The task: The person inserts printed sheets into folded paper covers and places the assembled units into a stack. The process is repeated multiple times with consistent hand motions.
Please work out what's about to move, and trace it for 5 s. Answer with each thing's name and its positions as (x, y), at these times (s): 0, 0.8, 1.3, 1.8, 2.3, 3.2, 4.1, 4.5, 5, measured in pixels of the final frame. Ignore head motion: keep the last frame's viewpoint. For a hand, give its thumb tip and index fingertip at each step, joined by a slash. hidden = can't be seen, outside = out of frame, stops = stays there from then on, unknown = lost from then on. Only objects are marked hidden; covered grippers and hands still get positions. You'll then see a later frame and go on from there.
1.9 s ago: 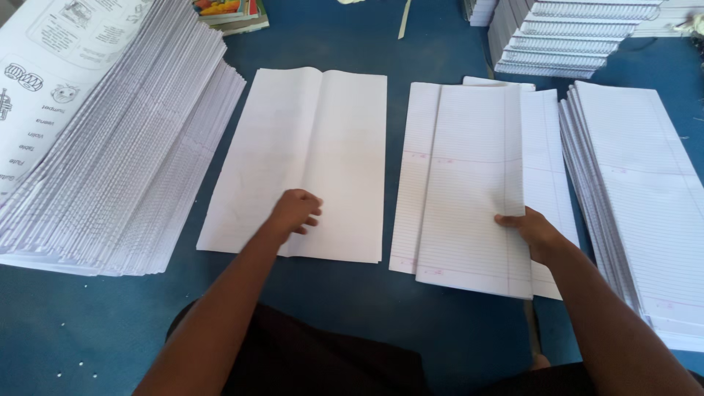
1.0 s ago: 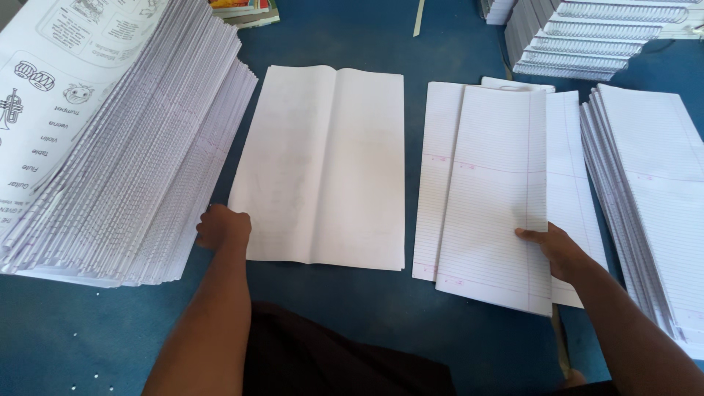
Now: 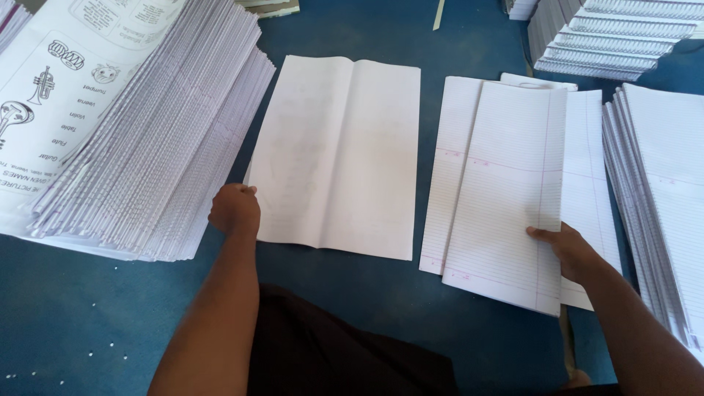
printed sheet with instrument pictures: (337, 154) (335, 153) (338, 154) (335, 156) (335, 153) (366, 138) (377, 154) (379, 152) (383, 146)
folded bundle of ruled paper: (512, 194) (509, 193) (508, 184) (450, 156) (388, 153) (398, 182) hidden hidden hidden
left hand: (251, 190)/(247, 194) (269, 184)/(262, 191) (287, 180)/(277, 176) (312, 179)/(301, 182) (324, 167)/(324, 166) (367, 181)/(368, 179) (356, 165)/(368, 191) (326, 186)/(327, 187) (343, 185)/(347, 185)
right hand: (527, 230)/(539, 227) (524, 229)/(535, 226) (527, 218)/(540, 216) (470, 187)/(474, 183) (412, 176)/(418, 172) (395, 177)/(399, 172) (391, 180)/(392, 181) (402, 186)/(402, 180) (411, 181)/(411, 180)

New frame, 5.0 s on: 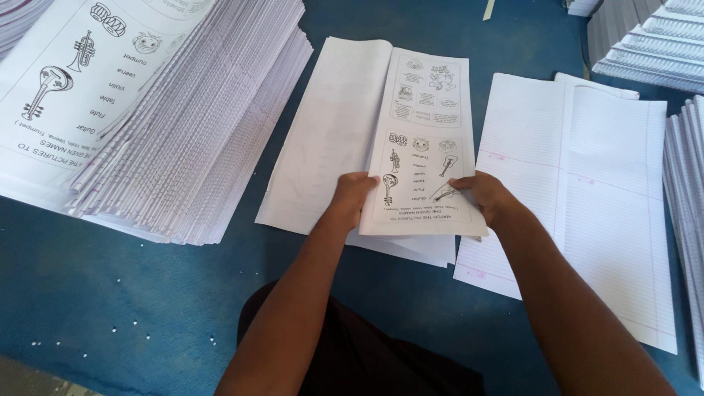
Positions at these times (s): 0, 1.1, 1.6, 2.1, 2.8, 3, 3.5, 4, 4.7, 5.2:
printed sheet with instrument pictures: (425, 141) (435, 146) (458, 126) (489, 103) (522, 73) (527, 77) (511, 71) (519, 63) (508, 66) (506, 64)
left hand: (378, 179)/(381, 179) (391, 188)/(395, 191) (401, 168)/(407, 166) (437, 105)/(440, 98) (449, 111)/(456, 107) (442, 129)/(446, 120) (411, 141)/(415, 138) (427, 149)/(431, 145) (407, 161)/(408, 155) (405, 167)/(406, 170)
right hand: (452, 181)/(450, 180) (467, 180)/(466, 168) (494, 183)/(487, 170) (514, 181)/(511, 165) (534, 137)/(544, 112) (519, 148)/(536, 120) (510, 152)/(512, 129) (504, 141)/(508, 126) (501, 144)/(504, 128) (490, 172)/(492, 165)

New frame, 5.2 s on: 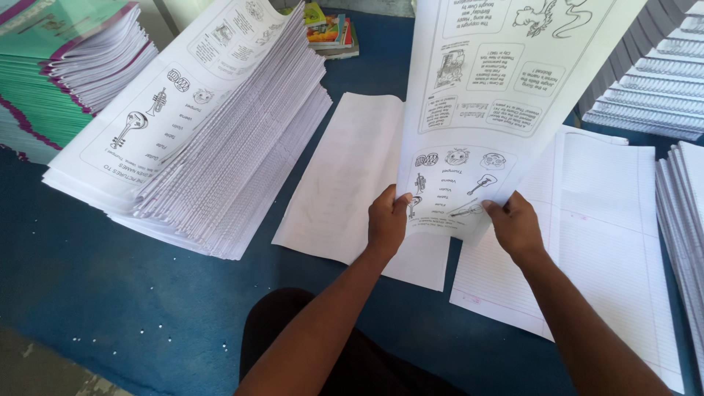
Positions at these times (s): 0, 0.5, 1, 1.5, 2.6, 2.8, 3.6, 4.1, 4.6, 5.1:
printed sheet with instrument pictures: (493, 112) (430, 76) (338, 40) (223, 60) (197, 93) (200, 93) (199, 90) (212, 90) (191, 95) (188, 95)
left hand: (408, 196)/(410, 199) (356, 131)/(359, 128) (260, 63)/(267, 56) (149, 68)/(143, 61) (150, 92)/(134, 90) (159, 96)/(138, 90) (149, 99)/(132, 73) (145, 99)/(133, 72) (183, 93)/(185, 67) (322, 110)/(324, 101)
right hand: (486, 203)/(488, 197) (440, 167)/(442, 165) (353, 118)/(352, 114) (224, 119)/(226, 115) (189, 123)/(199, 123) (196, 123)/(202, 121) (186, 113)/(201, 120) (234, 123)/(250, 112) (323, 156)/(331, 145) (397, 175)/(401, 164)

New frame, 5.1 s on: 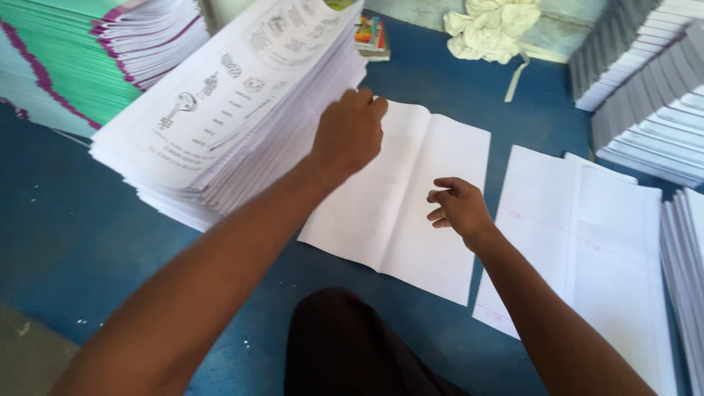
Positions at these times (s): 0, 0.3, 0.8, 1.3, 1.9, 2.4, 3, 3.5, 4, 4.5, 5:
left hand: (376, 123)/(379, 114) (412, 186)/(416, 176) (419, 266)/(417, 254) (394, 279)/(410, 261) (380, 266)/(392, 250) (384, 269)/(402, 241) (427, 273)/(434, 260) (474, 294)/(474, 286) (490, 300)/(483, 290) (485, 282)/(480, 283) (501, 290)/(497, 283)
right hand: (435, 194)/(437, 183) (477, 221)/(480, 210) (520, 287)/(524, 274) (531, 318)/(532, 303) (527, 318)/(530, 304) (528, 318)/(531, 304) (497, 337)/(500, 314) (507, 322)/(507, 318) (511, 316)/(513, 315) (510, 306)/(523, 323) (532, 307)/(530, 310)

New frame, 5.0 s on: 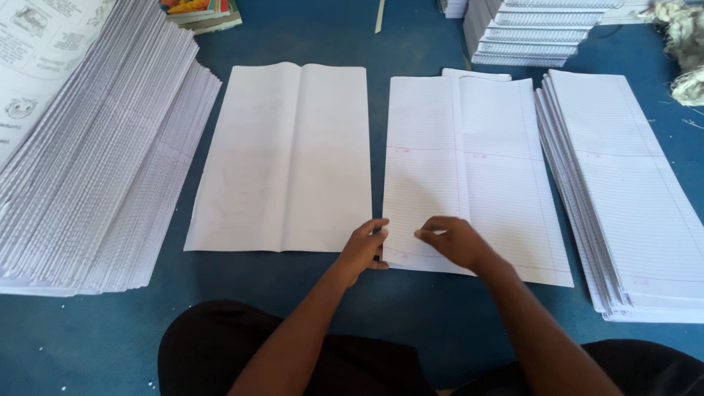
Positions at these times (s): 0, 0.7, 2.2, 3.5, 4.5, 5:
folded bundle of ruled paper: (618, 178) (618, 178) (637, 179) (520, 152) (519, 170) (520, 169)
left hand: (386, 229)/(388, 222) (389, 238)/(392, 240) (390, 244)/(390, 238) stops
right hand: (419, 234)/(422, 237) (571, 214)/(608, 194) (586, 206)/(600, 204) (548, 167)/(566, 144) (551, 192)/(575, 176) (553, 192)/(576, 175)

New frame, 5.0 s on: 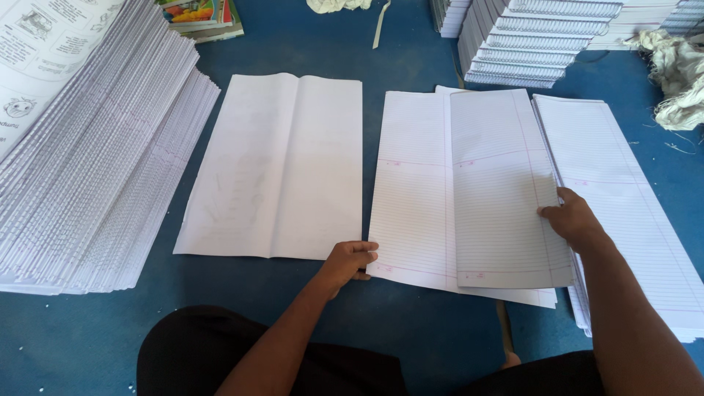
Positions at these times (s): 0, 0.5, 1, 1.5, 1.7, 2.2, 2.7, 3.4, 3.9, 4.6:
folded bundle of ruled paper: (506, 187) (506, 191) (506, 192) (503, 195) (509, 198) (537, 205) (542, 240) hidden hidden hidden
ruled sheet with pink margins: (444, 189) (446, 190) (448, 192) (446, 193) (456, 193) (497, 201) (501, 197) (497, 193) (479, 193) (476, 187)
left hand: (376, 253)/(375, 247) (377, 255)/(375, 248) (386, 250)/(388, 239) (428, 246)/(417, 219) (470, 247)/(470, 238) (536, 264)/(535, 259) (547, 273)/(542, 258) (445, 230)/(444, 233) (445, 239)/(437, 242) (437, 232)/(435, 239)
right hand: (541, 209)/(564, 193) (541, 213)/(562, 195) (540, 216)/(562, 199) (541, 219)/(558, 211) (539, 218)/(552, 214) (541, 190)/(546, 212) (530, 218)/(546, 218) (531, 210)/(540, 208) (512, 212)/(518, 220) (504, 208)/(510, 220)

